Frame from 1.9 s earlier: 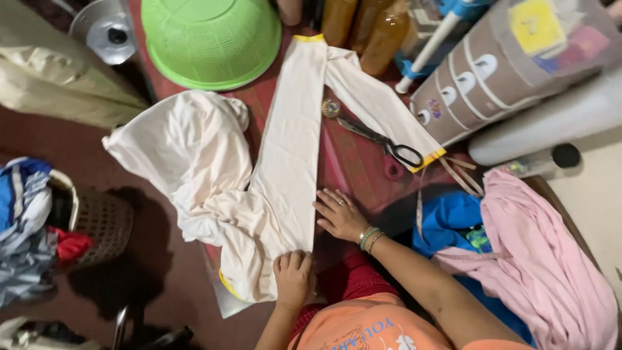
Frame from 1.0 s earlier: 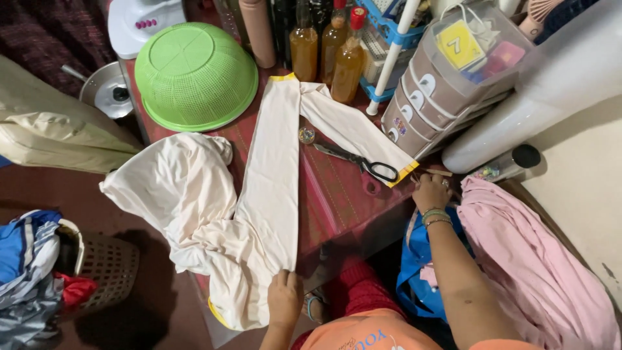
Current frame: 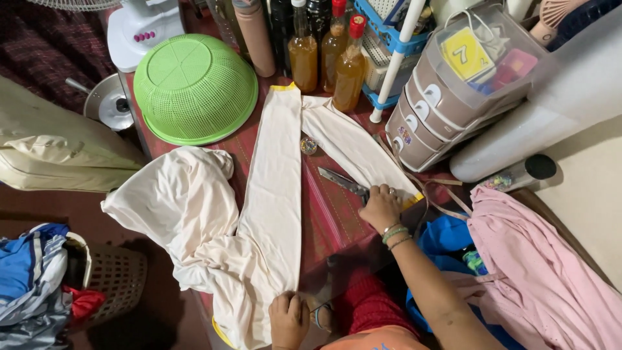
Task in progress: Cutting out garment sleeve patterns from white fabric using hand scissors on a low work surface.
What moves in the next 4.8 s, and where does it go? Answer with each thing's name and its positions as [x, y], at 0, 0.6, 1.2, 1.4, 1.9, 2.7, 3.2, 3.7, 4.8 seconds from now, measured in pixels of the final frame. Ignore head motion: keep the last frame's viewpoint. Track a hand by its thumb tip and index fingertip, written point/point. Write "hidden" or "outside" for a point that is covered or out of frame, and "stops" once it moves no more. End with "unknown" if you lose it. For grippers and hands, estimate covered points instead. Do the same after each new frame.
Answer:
scissors with pink and black handles: [354, 188] [344, 215] stops
cut white sleeve piece with yellow cuff: [358, 151] [353, 146] [358, 135] [374, 134] [389, 165] [382, 170] stops
small round pin container: [308, 146] [308, 146] [308, 146] [308, 146] [308, 146] [315, 152] [334, 144] stops
right hand: [364, 210]/[373, 193] [346, 163]/[349, 162] [372, 105]/[374, 106] [398, 95]/[402, 94] [392, 111]/[396, 118] [313, 156]/[317, 146] [329, 153]/[331, 134] [315, 156]/[318, 156] [308, 273]/[304, 276]

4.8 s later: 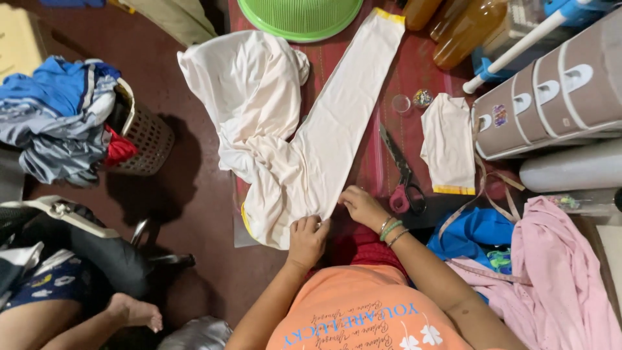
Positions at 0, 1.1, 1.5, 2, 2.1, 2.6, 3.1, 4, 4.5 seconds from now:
measuring tape: [491, 187] [491, 187] [491, 187] [488, 175] [489, 172] [504, 176] [405, 181] [347, 134] [357, 125]
left hand: [326, 227]/[327, 223] [326, 228]/[323, 221] [315, 228]/[311, 223] [268, 234]/[269, 226] [275, 233]/[276, 226] [348, 226]/[352, 205] [387, 223]/[397, 226] [309, 197]/[300, 200] [321, 183]/[320, 196]
right hand: [343, 202]/[338, 202] [343, 192]/[340, 191] [407, 163]/[405, 159] [504, 177]/[518, 175] [504, 184]/[511, 181] [547, 179]/[534, 173] [441, 130]/[442, 135] [392, 55]/[387, 54] [407, 36]/[404, 34]

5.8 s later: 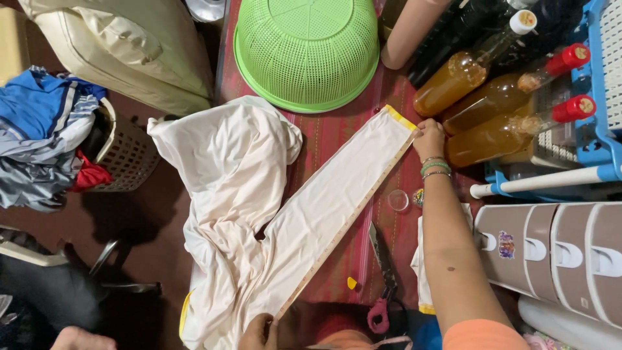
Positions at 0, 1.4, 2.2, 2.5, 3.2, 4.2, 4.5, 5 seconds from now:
measuring tape: [346, 226] [342, 235] [346, 233] [344, 234] [325, 258] [311, 280] [303, 292] [304, 293]
left hand: [278, 320]/[275, 324] [269, 328]/[263, 330] [269, 327]/[267, 327] [267, 329]/[266, 330] [269, 327]/[262, 327] [263, 346]/[258, 340] outside outside
right hand: [420, 131]/[420, 126] [423, 130]/[422, 127] [425, 131]/[423, 128] [425, 128]/[421, 127] [351, 293]/[354, 275] [274, 304]/[275, 299] [273, 304]/[274, 299] [269, 311]/[268, 306]

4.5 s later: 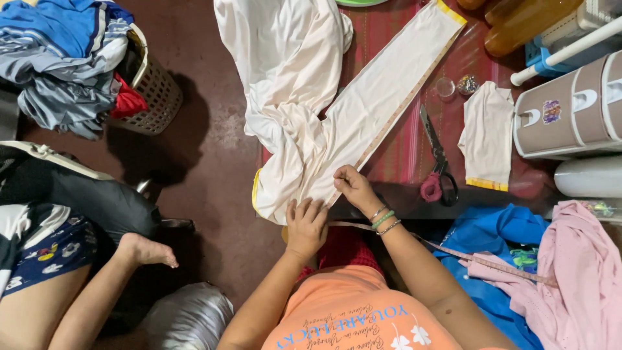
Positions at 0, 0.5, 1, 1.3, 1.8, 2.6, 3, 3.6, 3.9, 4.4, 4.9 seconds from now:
measuring tape: [369, 152] [370, 154] [369, 155] [371, 154] [370, 155] [369, 155] [371, 153] [385, 173] [386, 174] [408, 178] [408, 178]
yellow tailor's chalk: hidden hidden hidden hidden [332, 202] hidden hidden [354, 200] [358, 205] [369, 188] [355, 195]
left hand: [326, 218]/[328, 211] [329, 230]/[320, 217] [332, 215]/[331, 210] [329, 216]/[329, 211] [325, 220]/[328, 209] [324, 223]/[328, 209] [324, 228]/[329, 212] [324, 226]/[338, 211] [334, 228]/[337, 215] [351, 247]/[353, 235] [330, 210]/[334, 206]
right hand: [334, 180]/[334, 175] [333, 182]/[331, 179] [331, 184]/[331, 180] [331, 185]/[332, 182] [329, 200]/[327, 197] [326, 202]/[327, 198] [329, 204]/[331, 203] [355, 204]/[351, 197] [359, 207]/[358, 203] [369, 190]/[370, 183] [354, 200]/[357, 192]

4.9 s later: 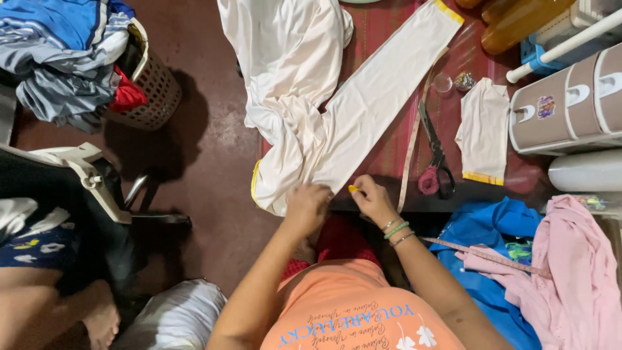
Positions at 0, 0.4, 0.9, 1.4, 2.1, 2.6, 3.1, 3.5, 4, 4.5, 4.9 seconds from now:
yellow tailor's chalk: [353, 189] [332, 185] [332, 190] [331, 194] [332, 194] [326, 190] [332, 196] [336, 202] [325, 186] [327, 189] [327, 195]
left hand: [328, 201]/[333, 197] [325, 202]/[325, 183] [326, 203]/[327, 184] [325, 195]/[327, 186] [322, 192]/[325, 187] [321, 191]/[324, 186] [321, 192]/[326, 187] [321, 196]/[327, 188] [317, 199]/[322, 180] [315, 211]/[321, 204] [318, 216]/[322, 204]
right hand: [352, 192]/[355, 184] [330, 190]/[330, 182] [333, 193]/[333, 189] [332, 189]/[336, 188] [332, 196]/[334, 194] [326, 190]/[328, 189] [334, 198]/[335, 199] [337, 203]/[338, 203] [323, 187]/[324, 187] [327, 191]/[327, 190] [323, 197]/[332, 195]

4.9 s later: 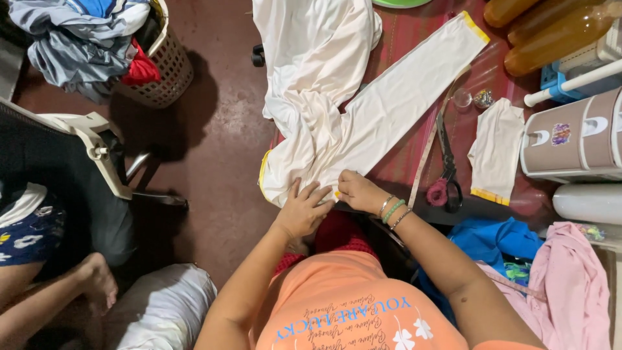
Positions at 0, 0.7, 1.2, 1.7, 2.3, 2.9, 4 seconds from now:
yellow tailor's chalk: [338, 194] [338, 189] [339, 185] [334, 182] [339, 180] [333, 179] [338, 188]
right hand: [334, 196]/[342, 195] [334, 194]/[343, 195] [335, 187]/[342, 188] [332, 186]/[340, 186] [337, 183]/[342, 184] [332, 186]/[339, 187] [337, 194]/[340, 191]

